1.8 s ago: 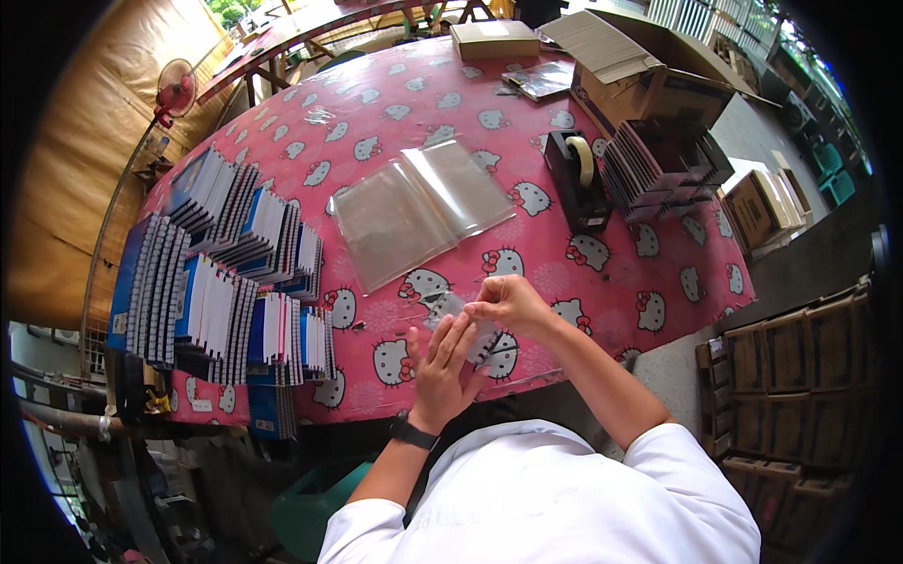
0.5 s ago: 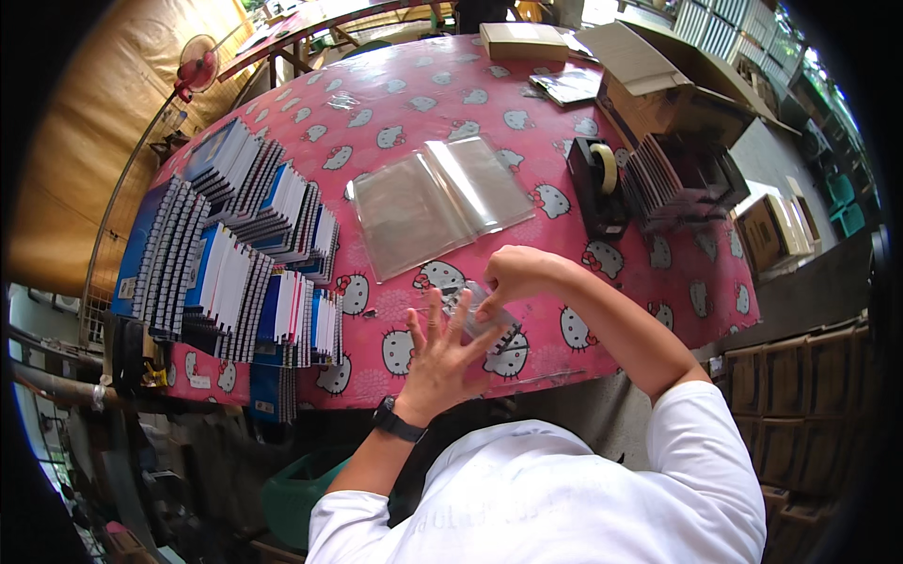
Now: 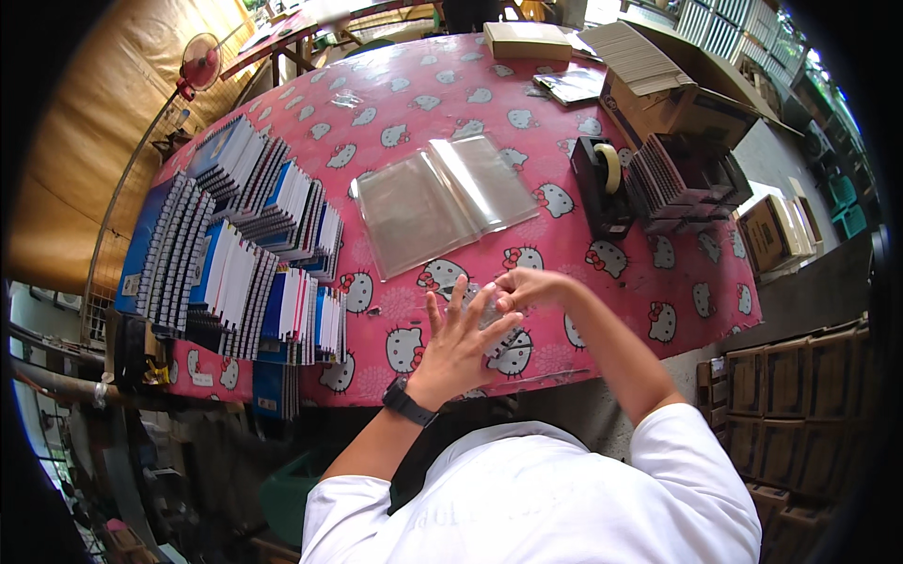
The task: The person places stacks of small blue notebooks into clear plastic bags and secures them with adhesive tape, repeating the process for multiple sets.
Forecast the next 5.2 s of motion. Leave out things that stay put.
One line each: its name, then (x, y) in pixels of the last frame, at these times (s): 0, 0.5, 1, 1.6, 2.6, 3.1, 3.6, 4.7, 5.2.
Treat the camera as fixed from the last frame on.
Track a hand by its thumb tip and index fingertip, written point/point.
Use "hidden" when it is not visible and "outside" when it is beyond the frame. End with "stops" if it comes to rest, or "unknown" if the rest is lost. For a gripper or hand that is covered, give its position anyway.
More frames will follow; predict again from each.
plastic-wrapped notebook bundle: (488, 313) (552, 289) (716, 256) (717, 248) stops
stack of small blue spiral notebooks: (275, 389) (275, 389) (275, 389) (275, 389) (275, 389) (275, 389) (275, 389) (476, 332) (474, 334)
clear plastic wrapping sheet: (423, 214) (423, 214) (423, 214) (413, 215) (435, 347) (469, 342) (472, 339) (464, 337) (464, 337)
left hand: (487, 371)/(519, 314) (527, 267)/(482, 233) (447, 328)/(444, 312) (463, 340)/(460, 329) (434, 311)/(413, 283) (473, 335)/(455, 295) (311, 405)/(314, 408) (466, 358)/(449, 299) (478, 359)/(451, 311)
right hand: (493, 308)/(499, 310) (531, 335)/(559, 267) (710, 271)/(722, 250) (412, 258)/(418, 254) (426, 368)/(427, 361) (496, 319)/(494, 282) (494, 309)/(492, 278) (485, 364)/(485, 302) (483, 360)/(479, 305)

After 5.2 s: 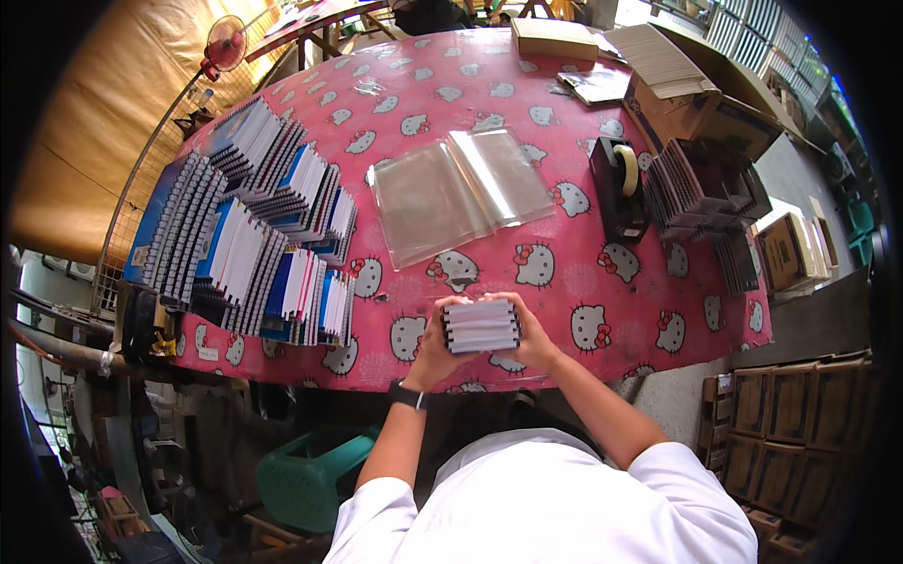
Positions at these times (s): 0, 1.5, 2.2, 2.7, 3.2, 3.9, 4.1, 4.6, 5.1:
stack of small blue spiral notebooks: (481, 326) (475, 298) stops
clear plastic wrapping sheet: (483, 338) (483, 338) (483, 338) (483, 338) (483, 338) (467, 300) (474, 302) stops
left hand: (484, 352)/(461, 301) (489, 307)/(440, 277) (454, 300)/(452, 285) (455, 298)/(454, 285) (414, 291)/(386, 283) (490, 337)/(497, 312) (458, 318)/(458, 291) (466, 314)/(464, 289) (479, 318)/(478, 281)
right hand: (488, 354)/(489, 298) (479, 373)/(473, 372) (493, 310)/(496, 272) (488, 312)/(489, 274) (489, 312)/(492, 274) (468, 285)/(481, 286) (477, 280)/(487, 285) (484, 307)/(479, 292) (486, 342)/(483, 271)

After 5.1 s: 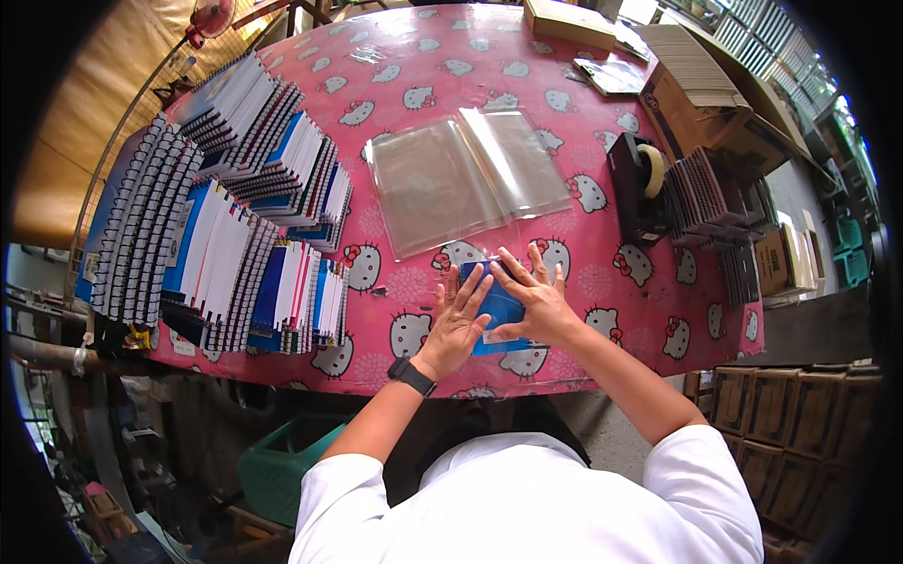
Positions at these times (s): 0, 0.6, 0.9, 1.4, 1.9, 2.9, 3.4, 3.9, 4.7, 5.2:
stack of small blue spiral notebooks: (495, 306) (493, 303) (492, 302) (497, 308) (496, 298) (483, 330) (485, 330) (491, 324) (497, 326) (489, 324)
clear plastic wrapping sheet: (495, 306) (495, 304) (495, 304) (499, 312) (497, 305) (486, 334) (490, 337) (496, 327) (500, 328) (490, 329)
right hand: (494, 343)/(494, 266) (668, 221)/(674, 219) (664, 201)/(666, 205) (519, 264)/(525, 272) (515, 297)/(524, 264) (556, 355)/(499, 345) (553, 364)/(493, 352) (507, 279)/(498, 276) (653, 240)/(650, 241) (493, 317)/(531, 295)

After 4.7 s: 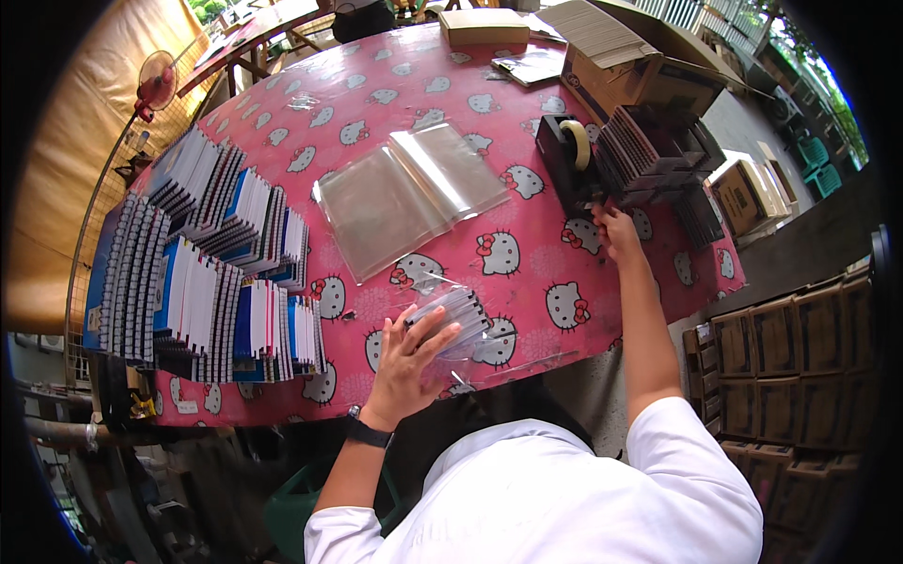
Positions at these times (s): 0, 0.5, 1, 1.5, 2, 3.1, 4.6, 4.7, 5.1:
stack of small blue spiral notebooks: (451, 323) (444, 323) (442, 316) (438, 317) (437, 314) (460, 315) (454, 317) (457, 316) (473, 320)
clear plastic wrapping sheet: (451, 323) (444, 323) (441, 307) (438, 314) (437, 312) (460, 315) (454, 317) (457, 316) (466, 313)
left hand: (436, 375)/(459, 329) (442, 384)/(461, 327) (427, 286)/(431, 283) (436, 343)/(439, 328) (431, 323)/(413, 286) (457, 343)/(462, 325) (460, 348)/(450, 316) (462, 346)/(450, 316) (497, 393)/(491, 363)
right hand: (593, 208)/(591, 210) (445, 315)/(477, 287) (435, 284)/(425, 272) (460, 343)/(451, 334) (442, 311)/(442, 282) (603, 172)/(605, 170) (469, 335)/(475, 340) (469, 332)/(474, 336) (499, 313)/(474, 308)

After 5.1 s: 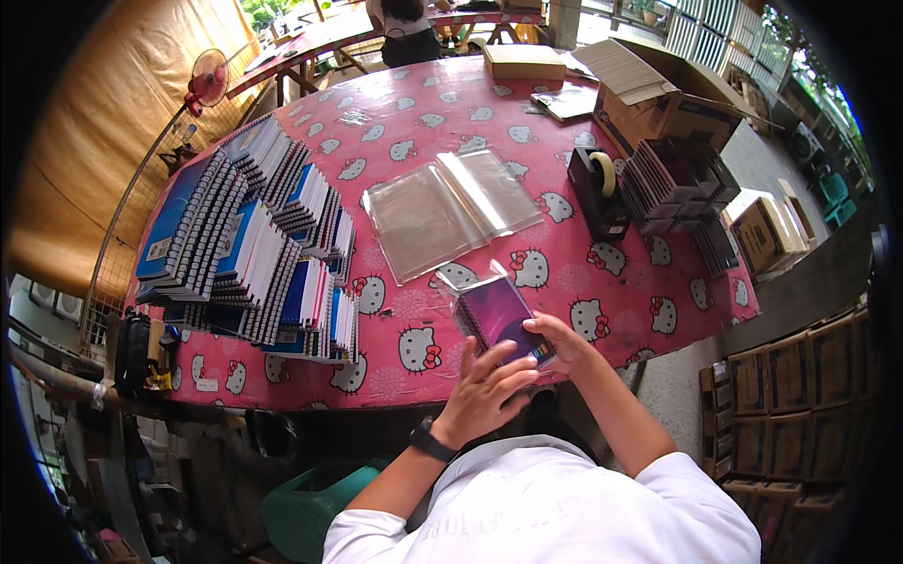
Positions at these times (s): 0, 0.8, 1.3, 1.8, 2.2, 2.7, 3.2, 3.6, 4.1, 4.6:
stack of small blue spiral notebooks: (502, 323) (476, 330) stops
clear plastic wrapping sheet: (497, 316) (477, 321) (477, 325) (472, 325) (476, 336) (475, 329) (468, 331) (477, 329) stops
left hand: (519, 393)/(517, 358) (408, 344)/(404, 325) (447, 384)/(455, 340) (453, 365)/(443, 352) (443, 381)/(464, 345) (456, 378)/(483, 339) (460, 376)/(480, 339) (468, 384)/(486, 339) (469, 387)/(478, 331) (488, 366)/(446, 302)
right hand: (527, 319)/(503, 314) (554, 307)/(535, 288) (542, 355)/(493, 336) (537, 356)/(490, 345) (536, 370)/(483, 368) (514, 282)/(512, 281) (608, 202)/(611, 207) (554, 258)/(555, 267) (519, 329)/(526, 302) (481, 308)/(477, 272)

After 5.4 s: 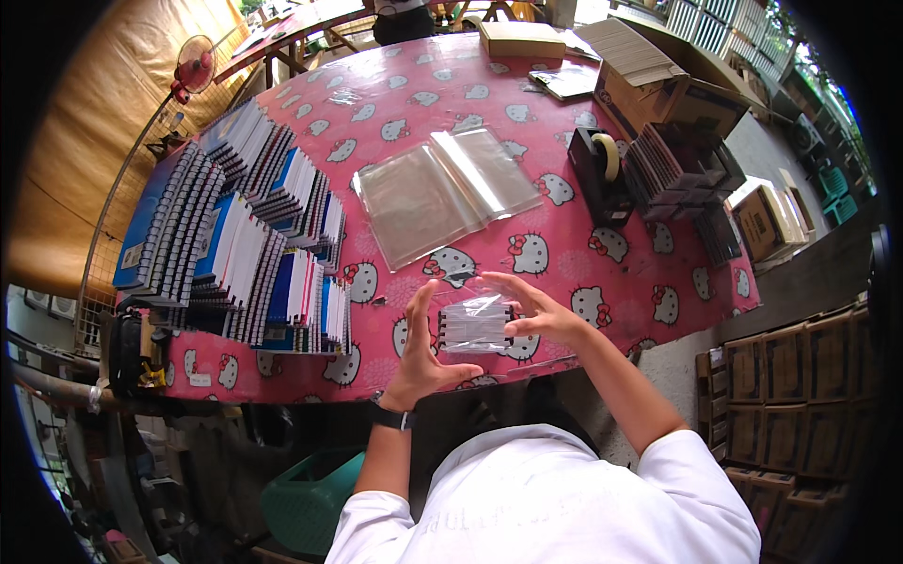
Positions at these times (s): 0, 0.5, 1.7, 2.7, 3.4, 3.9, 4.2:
stack of small blue spiral notebooks: (474, 327) (473, 327) (472, 325) (468, 328) (469, 330) (474, 324) (559, 291)
clear plastic wrapping sheet: (474, 321) (473, 327) (472, 325) (468, 328) (469, 330) (474, 324) (558, 287)
left hand: (481, 364)/(440, 288) (475, 345)/(472, 322) (486, 361)/(484, 322) (486, 364)/(481, 320) (490, 363)/(493, 306) (475, 338)/(479, 273) (548, 276)/(504, 232)
right hand: (502, 340)/(481, 281) (486, 358)/(480, 317) (621, 187)/(626, 192) (602, 235)/(603, 241) (464, 320)/(481, 291) (492, 304)/(506, 297) (553, 334)/(593, 265)

